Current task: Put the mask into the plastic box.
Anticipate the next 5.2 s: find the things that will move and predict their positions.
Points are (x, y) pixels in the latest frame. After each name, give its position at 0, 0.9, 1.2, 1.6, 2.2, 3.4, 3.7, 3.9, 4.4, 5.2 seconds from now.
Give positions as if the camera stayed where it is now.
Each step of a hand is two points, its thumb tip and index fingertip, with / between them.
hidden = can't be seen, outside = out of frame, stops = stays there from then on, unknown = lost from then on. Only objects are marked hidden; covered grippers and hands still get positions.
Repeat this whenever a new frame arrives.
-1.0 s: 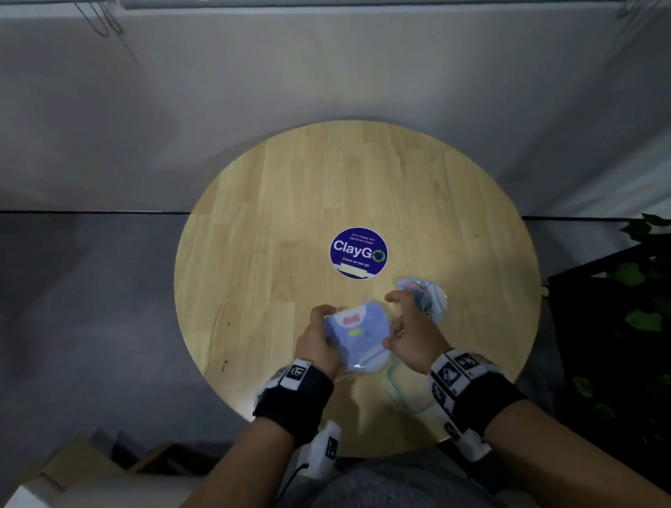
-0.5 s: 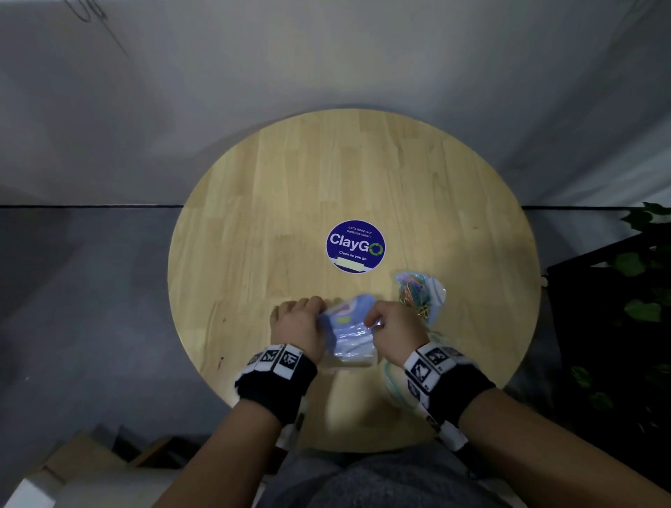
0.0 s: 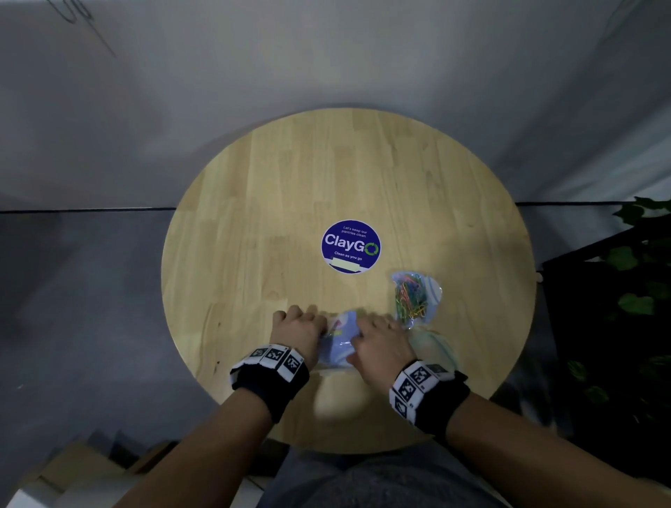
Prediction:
clear plastic box: (338, 348) (334, 346) (342, 344) (341, 345) (335, 339) (341, 343) (341, 342) (341, 340) (343, 335) (342, 277)
clear lid with green rim: (425, 361) (425, 361) (419, 371) (420, 373) (323, 358) (319, 343) (321, 345) (324, 340) (336, 332) (337, 265)
bag of colorful paper clips: (415, 299) (415, 299) (415, 299) (415, 299) (415, 299) (415, 299) (415, 299) (415, 299) (415, 299) (394, 282)
left hand: (314, 336)/(318, 327) (307, 330)/(313, 315) (304, 335)/(307, 322) (309, 341)/(308, 333) (300, 345)/(303, 339) (318, 346)/(300, 363) (318, 345)/(309, 359) (320, 347)/(299, 349) (325, 326)/(315, 315) (329, 278)/(314, 272)
right hand: (351, 354)/(356, 337) (346, 377)/(356, 345) (410, 377)/(446, 325) (422, 380)/(438, 339) (360, 352)/(363, 314) (355, 318)/(378, 304) (354, 317)/(366, 315) (351, 312)/(362, 307) (362, 339)/(364, 349) (381, 304)/(381, 269)

